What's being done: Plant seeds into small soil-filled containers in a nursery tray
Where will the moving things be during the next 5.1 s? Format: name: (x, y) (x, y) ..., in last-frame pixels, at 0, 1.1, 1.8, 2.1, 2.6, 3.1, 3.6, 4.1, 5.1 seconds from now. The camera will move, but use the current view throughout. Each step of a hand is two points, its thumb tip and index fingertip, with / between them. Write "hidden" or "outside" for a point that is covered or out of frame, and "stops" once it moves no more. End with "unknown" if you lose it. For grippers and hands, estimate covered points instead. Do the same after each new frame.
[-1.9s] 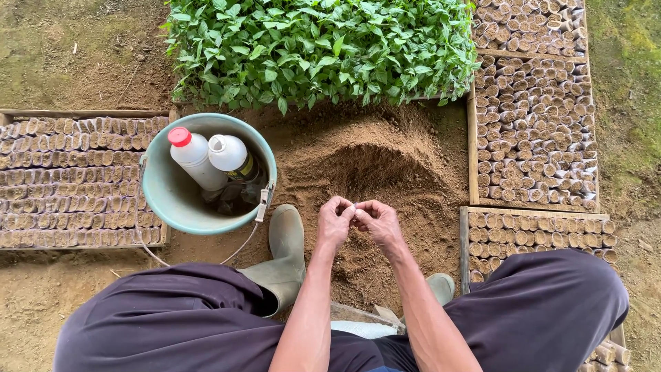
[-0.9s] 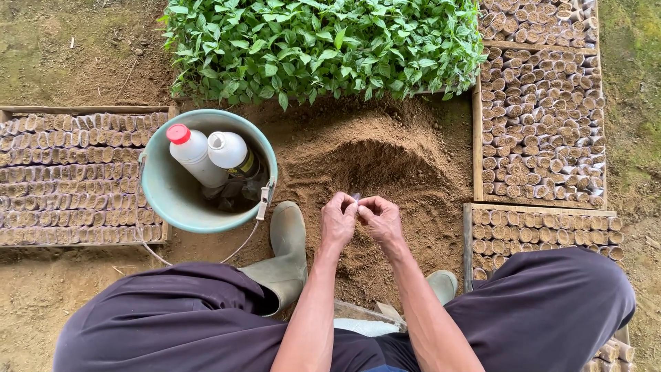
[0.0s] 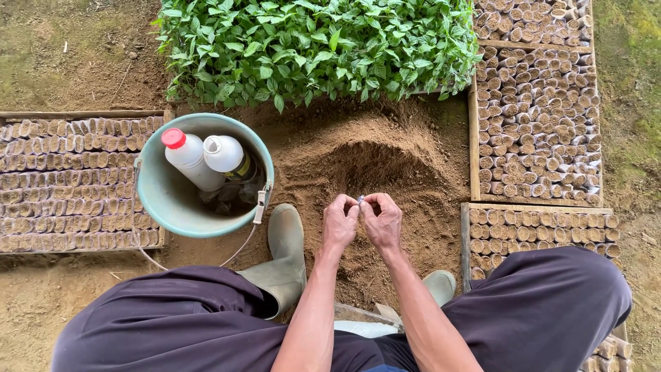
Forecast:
small clear plastic seedling bag: (360, 202) (356, 200) (358, 195) (360, 195) (364, 199) (353, 196) (342, 184) (352, 191) (371, 208)
left hand: (355, 207)/(358, 206) (336, 205)/(340, 203) (351, 199)/(355, 197) (356, 202)/(358, 196) (361, 205)/(363, 204) (348, 202)/(353, 201) (337, 192)/(343, 189) (345, 194)/(350, 193) (365, 204)/(369, 200)
right hand: (362, 202)/(364, 203) (364, 202)/(364, 199) (361, 201)/(362, 197) (365, 202)/(364, 198) (369, 204)/(369, 200) (365, 194)/(363, 191) (353, 202)/(349, 184) (362, 202)/(362, 206) (374, 211)/(377, 215)

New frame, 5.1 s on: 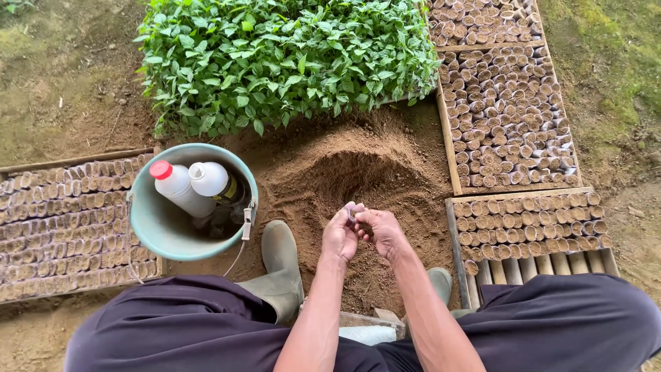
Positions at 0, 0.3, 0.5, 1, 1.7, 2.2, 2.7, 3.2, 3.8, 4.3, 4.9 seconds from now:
small clear plastic seedling bag: (354, 214) (349, 218) (348, 217) (343, 220) (345, 217) (344, 215) (331, 214) (332, 208) (337, 211) stops
left hand: (348, 210)/(352, 206) (340, 209)/(344, 205) (339, 209)/(342, 205) (336, 209)/(340, 204) (336, 209)/(341, 205) (335, 209)/(339, 205) (321, 208)/(329, 204) (325, 201)/(335, 195) (327, 203)/(337, 200) stops
right hand: (357, 215)/(360, 219) (360, 211)/(362, 214) (358, 206)/(353, 206) (353, 206)/(346, 206) (351, 209)/(344, 204) (344, 224)/(343, 221) (355, 223)/(362, 228) (346, 227)/(348, 229) (354, 198)/(350, 199) (347, 202)/(341, 200) (350, 201)/(343, 200)

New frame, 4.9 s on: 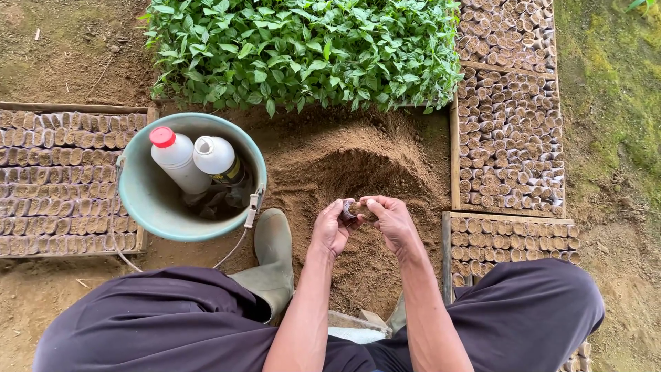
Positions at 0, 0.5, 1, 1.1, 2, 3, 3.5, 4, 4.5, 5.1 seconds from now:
right hand: (368, 201)/(360, 199) (367, 201)/(359, 198) (368, 203)/(358, 200) (366, 203)/(356, 200) (354, 211)/(355, 210) (327, 243)/(342, 225) (343, 243)/(342, 240) (372, 197)/(365, 194) (369, 196)/(360, 194) (356, 208)/(355, 196)

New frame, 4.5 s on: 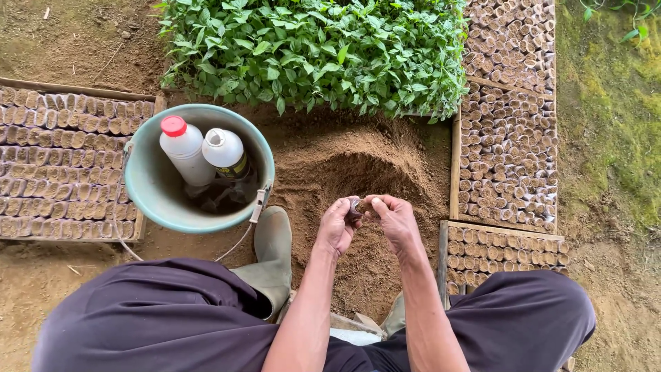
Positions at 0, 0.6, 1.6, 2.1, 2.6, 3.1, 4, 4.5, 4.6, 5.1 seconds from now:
left hand: (347, 200)/(354, 199) (345, 200)/(352, 196) (344, 200)/(352, 197) (340, 195)/(352, 192) (335, 194)/(344, 187) (336, 194)/(347, 190) (343, 196)/(352, 191) (343, 196)/(353, 191) (341, 196)/(351, 192) (341, 195)/(349, 188)
right hand: (376, 201)/(367, 198) (364, 212)/(363, 199) (362, 216)/(363, 220) (355, 217)/(357, 204) (329, 241)/(337, 223) (334, 255)/(334, 253) (370, 206)/(360, 195) (367, 204)/(353, 193) (374, 204)/(362, 193) (360, 203)/(361, 197)

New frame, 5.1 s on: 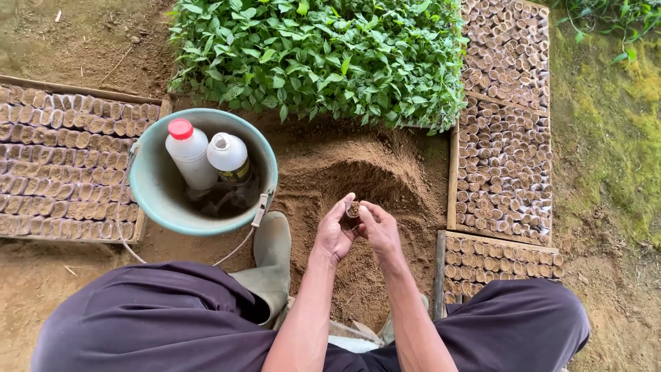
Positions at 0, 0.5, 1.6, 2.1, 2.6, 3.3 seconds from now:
right hand: (363, 209)/(363, 204) (352, 204)/(351, 203) (352, 222)/(356, 218) (378, 207)/(375, 202) (371, 208)/(363, 199) (375, 219)/(376, 219)

